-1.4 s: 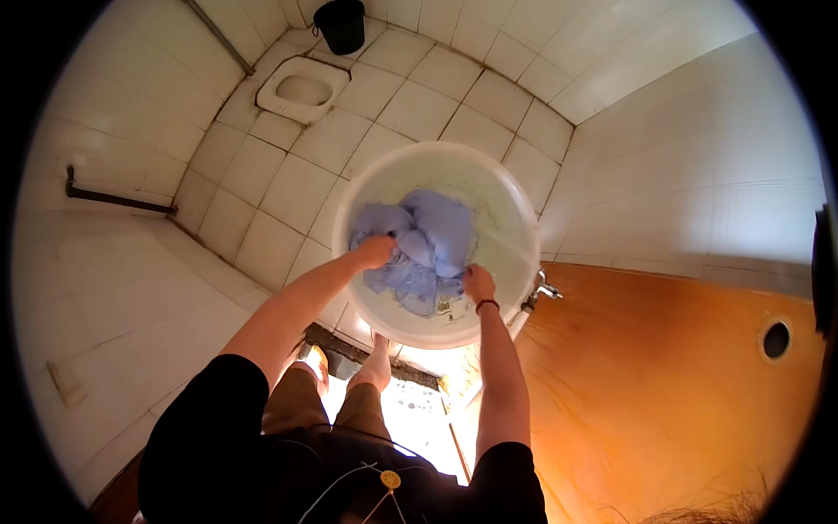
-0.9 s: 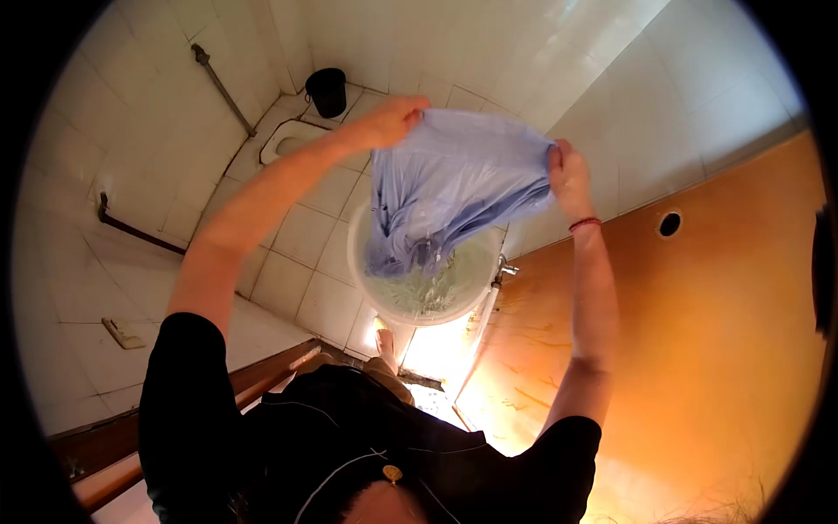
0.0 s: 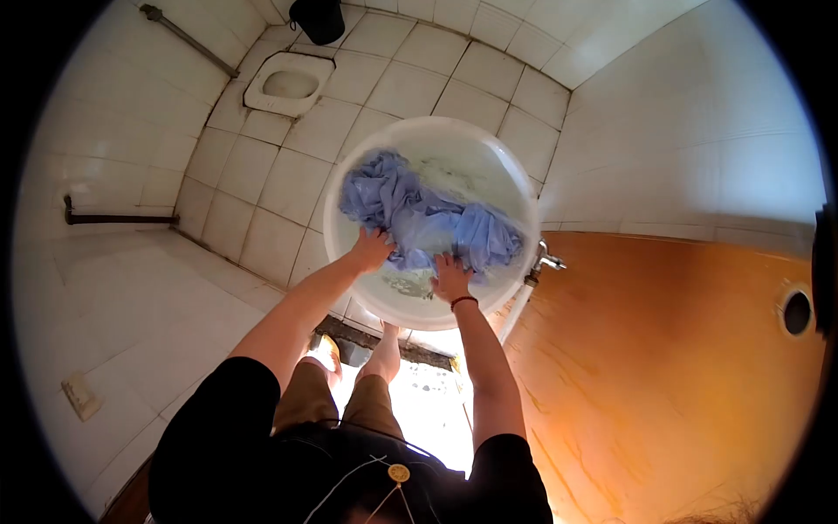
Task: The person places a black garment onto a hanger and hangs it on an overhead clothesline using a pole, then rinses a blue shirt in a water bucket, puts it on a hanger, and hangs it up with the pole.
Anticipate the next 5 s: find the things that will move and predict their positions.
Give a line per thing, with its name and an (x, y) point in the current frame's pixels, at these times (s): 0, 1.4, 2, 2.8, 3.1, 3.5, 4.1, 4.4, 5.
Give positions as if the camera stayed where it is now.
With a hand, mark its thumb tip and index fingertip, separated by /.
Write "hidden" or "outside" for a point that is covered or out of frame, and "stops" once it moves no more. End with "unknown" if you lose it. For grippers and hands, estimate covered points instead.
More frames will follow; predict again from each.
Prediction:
light blue shirt: (429, 223) hidden (425, 202) (418, 255) (452, 245) (642, 197) (429, 210) (426, 222) (433, 250)

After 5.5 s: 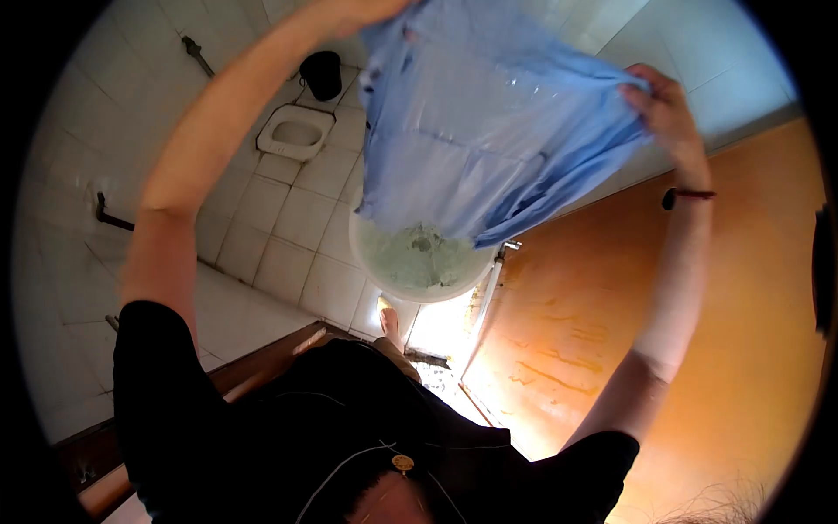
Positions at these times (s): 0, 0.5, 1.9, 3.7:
light blue shirt: (484, 124) (414, 222) (482, 130) (503, 127)
left hand: outside (402, 248)/(408, 245) (458, 25)/(469, 28) outside
right hand: (623, 88)/(620, 80) (431, 250)/(425, 242) (616, 70)/(605, 77) (681, 73)/(671, 86)

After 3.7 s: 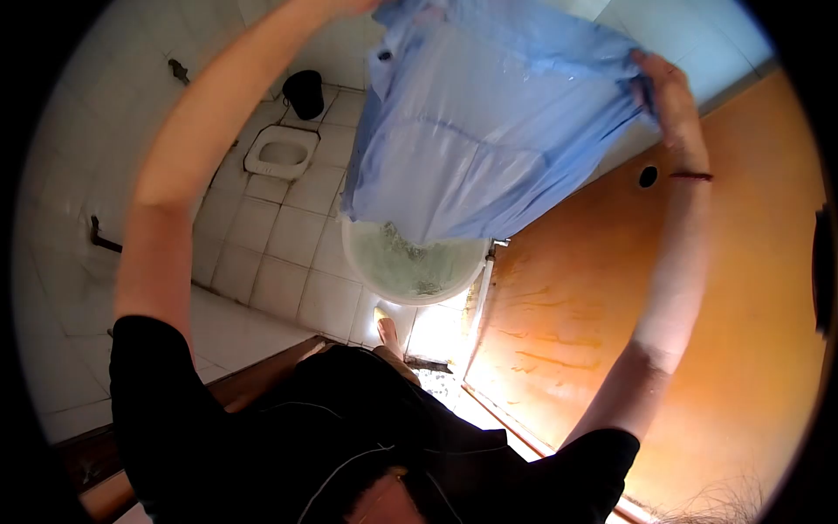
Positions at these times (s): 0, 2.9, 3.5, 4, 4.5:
light blue shirt: (484, 118) (411, 246) (417, 276) (391, 362) (355, 480)
left hand: outside (381, 274)/(380, 271) (365, 175)/(367, 163) unknown
right hand: (634, 54)/(627, 68) (423, 278)/(427, 266) (534, 247)/(541, 227) unknown

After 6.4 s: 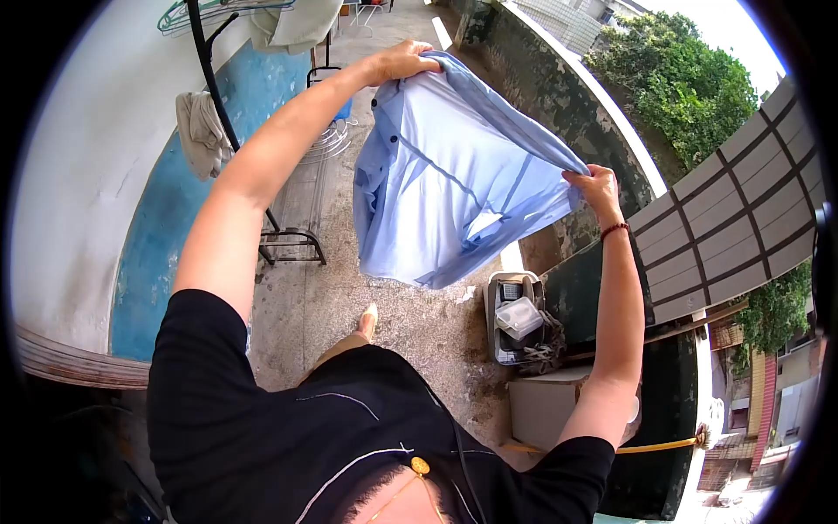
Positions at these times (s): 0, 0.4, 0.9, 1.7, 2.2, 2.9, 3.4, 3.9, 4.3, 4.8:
light blue shirt: (452, 177) (443, 99) (450, 47) (391, 31) (378, 47) (380, 31) (367, 43) (368, 40) (368, 37) (372, 31)
left hand: (440, 68)/(438, 60) (424, 50)/(427, 46) (421, 16)/(421, 16) outside outside outside (361, 3)/(357, 1) outside stops
right hand: (568, 172)/(574, 176) (524, 75)/(527, 78) (495, 29)/(497, 30) outside outside outside outside outside outside outside

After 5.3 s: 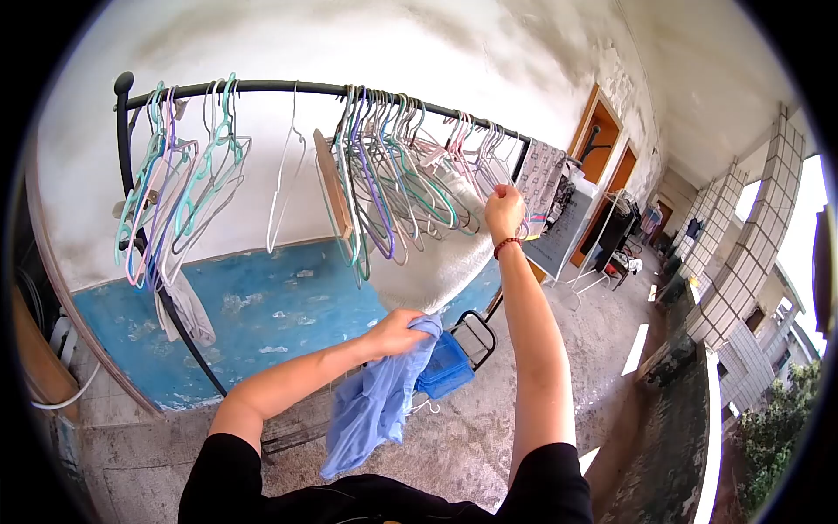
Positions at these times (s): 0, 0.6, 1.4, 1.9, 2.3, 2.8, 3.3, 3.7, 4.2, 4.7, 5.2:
light blue shirt: (380, 396) (465, 377) (515, 378) (508, 402) (534, 385) (564, 318) (549, 271) (534, 265) (550, 257) (562, 267) (578, 281)
pale pink hanger: (492, 168) (510, 184) (551, 187) (607, 349) (593, 360) (606, 280) (564, 215) (569, 225) (616, 222) (597, 225) (635, 280)
gray patterned towel: (540, 183) (540, 183) (540, 183) (540, 183) (540, 183) (540, 183) (540, 183) (533, 175) (527, 173) (531, 178) (513, 205)
left hand: (428, 335)/(434, 325) (491, 331)/(491, 328) (541, 331)/(539, 328) (546, 364)/(547, 358) (561, 333)/(561, 316) (580, 269)/(571, 253) (559, 238)/(546, 225) (545, 212)/(530, 206) (551, 211)/(544, 211) (562, 219)/(557, 217) (598, 248)/(590, 246)
right hand: (498, 195)/(498, 190) (520, 220)/(519, 218) (561, 215)/(559, 226) (611, 359)/(599, 364) (609, 355)/(602, 358) (605, 275)/(607, 275) (566, 218)/(566, 222) (556, 224)/(557, 217) (628, 230)/(624, 233) (603, 210)/(600, 216) (637, 252)/(635, 262)

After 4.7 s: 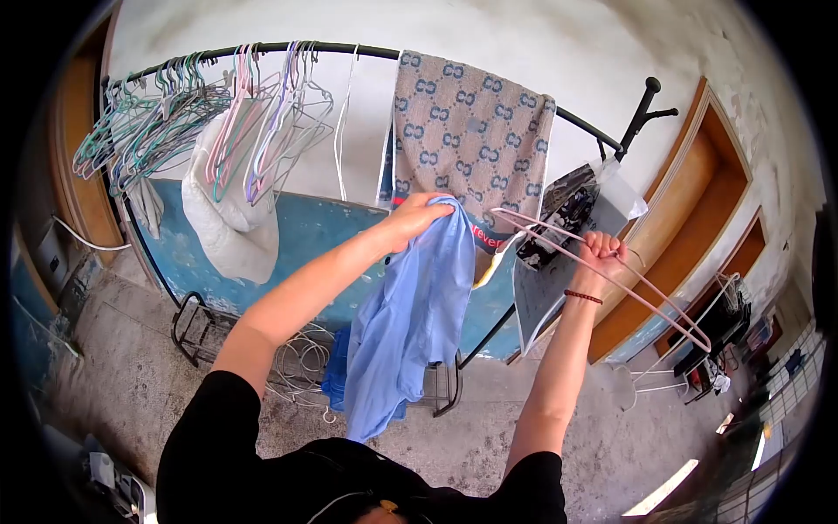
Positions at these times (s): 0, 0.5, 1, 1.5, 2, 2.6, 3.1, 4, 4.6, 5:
light blue shirt: (412, 314) (410, 361) (500, 434) outside outside (690, 495) (705, 477) (731, 457) (738, 424) (744, 415)
pale pink hanger: (602, 272) (563, 462) (504, 464) (645, 513) (682, 523) (706, 492) (728, 483) (750, 461) (750, 428) (752, 412)
gray patterned towel: (471, 141) (449, 192) (449, 192) (449, 192) (449, 192) (449, 192) hidden hidden hidden hidden
left hand: (451, 211)/(455, 208) (520, 313)/(511, 300) (603, 386)/(604, 366) (654, 462)/(670, 439) (686, 473)/(693, 464) (713, 445)/(718, 446) (708, 441)/(706, 439) (730, 424)/(729, 425) (752, 415)/(752, 418) (758, 405)/(760, 406)
right hand: (629, 242)/(617, 251) (631, 380)/(601, 409) (590, 437)/(566, 449) (695, 480)/(694, 492) (715, 500)/(712, 511) (726, 480)/(724, 489) (751, 462)/(748, 472) (764, 442)/(762, 449) (761, 413)/(760, 419) (764, 407)/(765, 407)

